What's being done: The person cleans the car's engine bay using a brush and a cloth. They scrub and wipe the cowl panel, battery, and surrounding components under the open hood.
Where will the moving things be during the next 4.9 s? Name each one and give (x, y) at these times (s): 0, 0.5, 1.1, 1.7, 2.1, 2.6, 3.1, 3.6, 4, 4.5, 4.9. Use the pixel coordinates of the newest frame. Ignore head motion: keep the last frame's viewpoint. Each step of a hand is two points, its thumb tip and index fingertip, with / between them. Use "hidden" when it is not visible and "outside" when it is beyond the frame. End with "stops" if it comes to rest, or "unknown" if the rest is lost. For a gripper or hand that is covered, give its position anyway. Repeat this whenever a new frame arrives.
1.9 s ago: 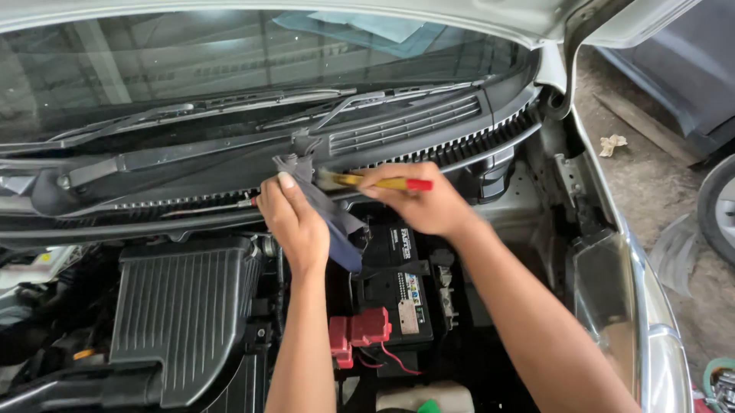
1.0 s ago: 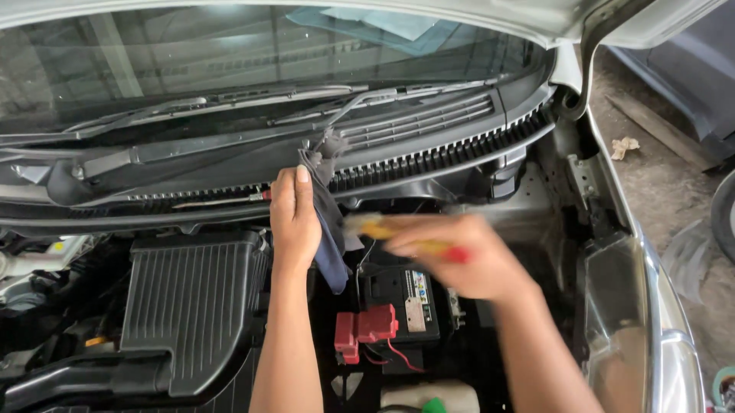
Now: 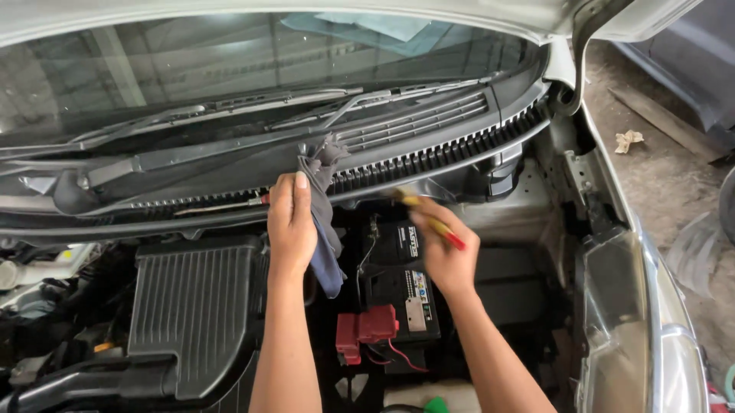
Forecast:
yellow paintbrush with red tip: (430, 219) (469, 220) (474, 228) (469, 227) (468, 228) (468, 229) (468, 227) (465, 234) (467, 233) (475, 231) (469, 231)
dark grey-blue cloth: (324, 216) (326, 213) (430, 88) (420, 102) (360, 127) (457, 112) (372, 164) (429, 145) (405, 213) (486, 182) (351, 200)
left hand: (301, 178)/(308, 189) (299, 178)/(309, 188) (467, 111)/(457, 113) (457, 146)/(435, 112) (384, 156)/(357, 131) (471, 144)/(462, 112) (390, 186)/(380, 175) (454, 167)/(449, 163) (343, 224)/(375, 208) (424, 206)/(461, 187) (314, 224)/(340, 207)
right hand: (415, 216)/(412, 208) (454, 217)/(457, 213) (461, 232)/(455, 227) (457, 235)/(455, 224) (456, 232)/(452, 227) (458, 233)/(456, 222) (457, 231)/(454, 225) (449, 237)/(448, 231) (455, 236)/(455, 228) (463, 235)/(462, 228) (456, 237)/(453, 231)

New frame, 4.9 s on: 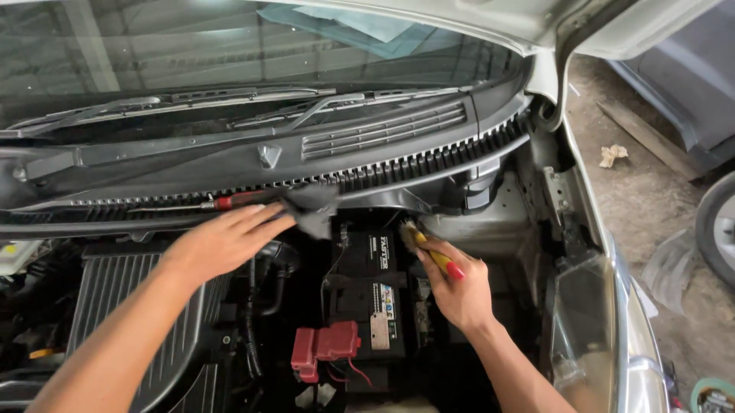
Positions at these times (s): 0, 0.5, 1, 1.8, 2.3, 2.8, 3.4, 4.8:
yellow paintbrush with red tip: (433, 249) (485, 232) (466, 121) (459, 63) (497, 97) (462, 147) (413, 149) (563, 152)
dark grey-blue cloth: (310, 209) (400, 131) (377, 132) (375, 127) (378, 128) (375, 126) (367, 113) (377, 126)
left hand: (267, 233)/(296, 216) (411, 172)/(407, 142) (377, 159)/(368, 129) (381, 156)/(373, 128) stops
right hand: (420, 254)/(417, 248) (480, 229)/(477, 225) (470, 111)/(462, 108) (449, 77)/(453, 78) (494, 114)/(481, 108) (471, 156)/(464, 144) (423, 165)/(414, 157) (547, 161)/(546, 144)

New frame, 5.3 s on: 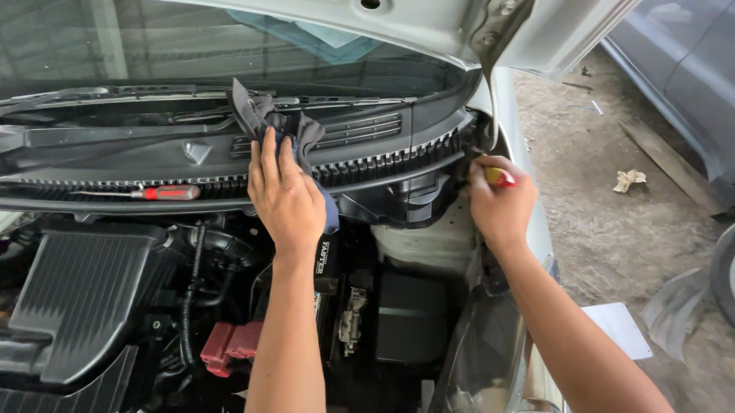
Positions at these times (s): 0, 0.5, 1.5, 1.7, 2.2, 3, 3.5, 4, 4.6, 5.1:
yellow paintbrush with red tip: (491, 173) (479, 177) (463, 192) (462, 205) (450, 214) (379, 229) (351, 246) (384, 226) (483, 176) (516, 171)
dark grey-blue cloth: (287, 132) (293, 132) (290, 137) (289, 136) (289, 137) (290, 137) (283, 136) (284, 134) (446, 94) (447, 88)
left hand: (294, 168)/(289, 142) (295, 169)/(290, 141) (293, 170)/(289, 142) (293, 171)/(289, 142) (292, 173)/(289, 143) (295, 172)/(289, 145) (291, 171)/(287, 142) (291, 172)/(289, 144) (452, 141)/(459, 115) (466, 122)/(454, 95)
right hand: (466, 177)/(460, 169) (457, 179)/(455, 171) (446, 200)/(443, 194) (445, 206)/(443, 199) (435, 223)/(429, 216) (381, 233)/(366, 231) (340, 239)/(328, 237) (379, 226)/(368, 222) (476, 168)/(484, 153) (511, 162)/(512, 159)

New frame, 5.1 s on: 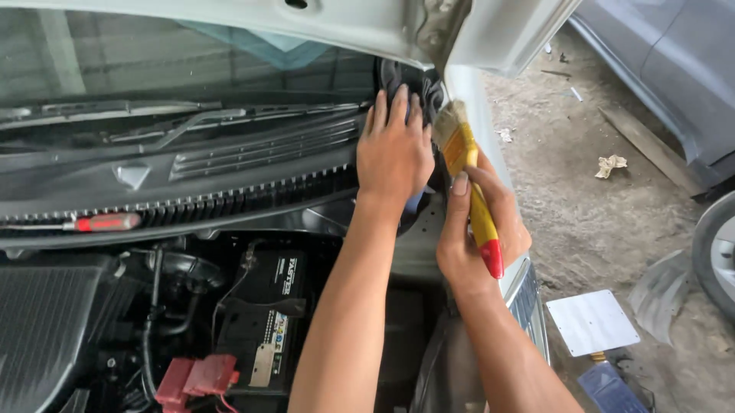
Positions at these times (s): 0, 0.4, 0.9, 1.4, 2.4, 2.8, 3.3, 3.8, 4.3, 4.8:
yellow paintbrush with red tip: (472, 187) (458, 193) (456, 195) (452, 189) (471, 194) (487, 189) (483, 189) (474, 192) (469, 185) (472, 191)
dark grey-blue cloth: (404, 92) (382, 104) (383, 113) (211, 138) (381, 160) (434, 141) (438, 171) (424, 202) (374, 225) (369, 244)
left hand: (428, 127)/(413, 99) (408, 145)/(388, 119) (414, 155)/(390, 121) (264, 164)/(238, 148) (411, 173)/(405, 172) (427, 203)/(442, 169) (420, 224)/(438, 190) (371, 238)/(400, 218) (342, 249)/(354, 219) (330, 265)/(351, 241)
right hand: (466, 178)/(468, 173) (454, 184)/(457, 174) (449, 190)/(449, 179) (443, 184)/(446, 177) (467, 183)/(472, 179) (486, 181)/(490, 174) (483, 179)/(487, 174) (469, 181)/(471, 174) (465, 177)/(468, 175) (463, 175)/(466, 175)

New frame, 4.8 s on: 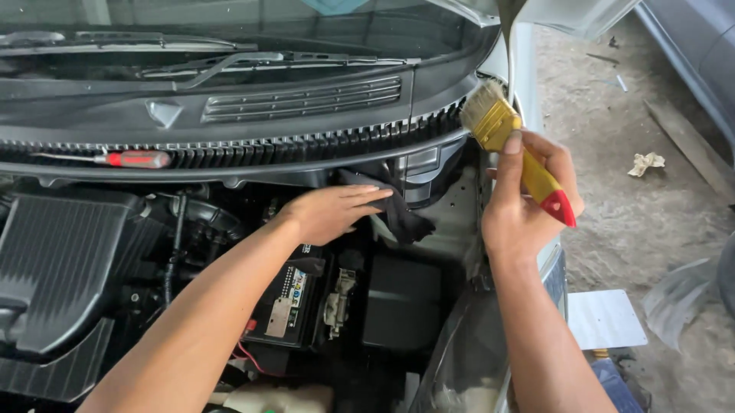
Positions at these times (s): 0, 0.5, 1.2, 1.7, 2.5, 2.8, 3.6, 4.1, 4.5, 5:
yellow paintbrush with red tip: (521, 155) (515, 152) (506, 157) (494, 161) (503, 282) (501, 227) (475, 251) (484, 237) (472, 251) (465, 239)
dark grey-blue cloth: (393, 209) (448, 185) (419, 215) (355, 194) (441, 354) (453, 357) (458, 350) (455, 353) (451, 358) (447, 356)
left hand: (351, 225)/(374, 204) (396, 209)/(411, 190) (387, 228)/(399, 223) (346, 212)/(359, 202) (442, 385)/(431, 340) (450, 388)/(443, 347) (454, 388)/(450, 351) stops
right hand: (515, 136)/(518, 136) (513, 138)/(515, 139) (500, 139)/(501, 137) (477, 144)/(471, 145) (484, 287)/(477, 270) (494, 233)/(480, 224) (494, 261)/(478, 270) (491, 245)/(478, 243) (480, 264)/(468, 269) (473, 267)/(455, 266)

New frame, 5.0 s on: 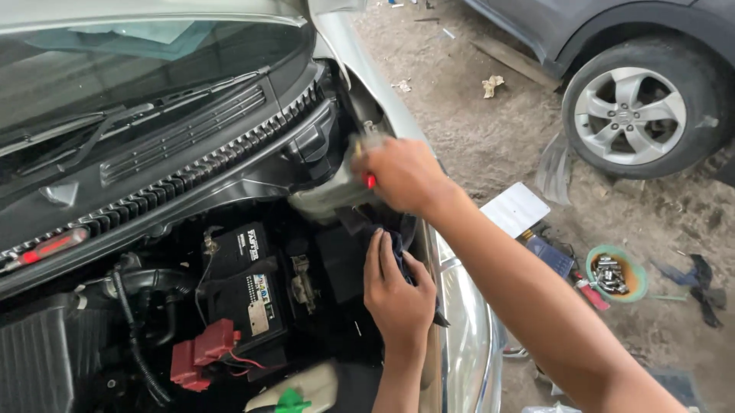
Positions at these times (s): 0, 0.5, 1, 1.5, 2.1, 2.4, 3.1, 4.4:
yellow paintbrush with red tip: (364, 164) (424, 171) (415, 172) (414, 172) (415, 175) (417, 177) (421, 184) (307, 372)
dark grey-blue cloth: (385, 235) (361, 176) (373, 120) (378, 123) (382, 125) (376, 126) (388, 176) outside
left hand: (399, 254)/(385, 235) (355, 180)/(344, 166) (399, 150)/(383, 117) (387, 146)/(375, 127) (389, 149)/(378, 128) (390, 156)/(381, 135) (379, 201)/(389, 178) outside
right hand: (378, 179)/(368, 187) (414, 169)/(413, 159) (398, 175)/(397, 167) (401, 175)/(396, 171) (403, 175)/(399, 173) (404, 177)/(400, 174) (407, 184)/(402, 182) (306, 389)/(318, 363)

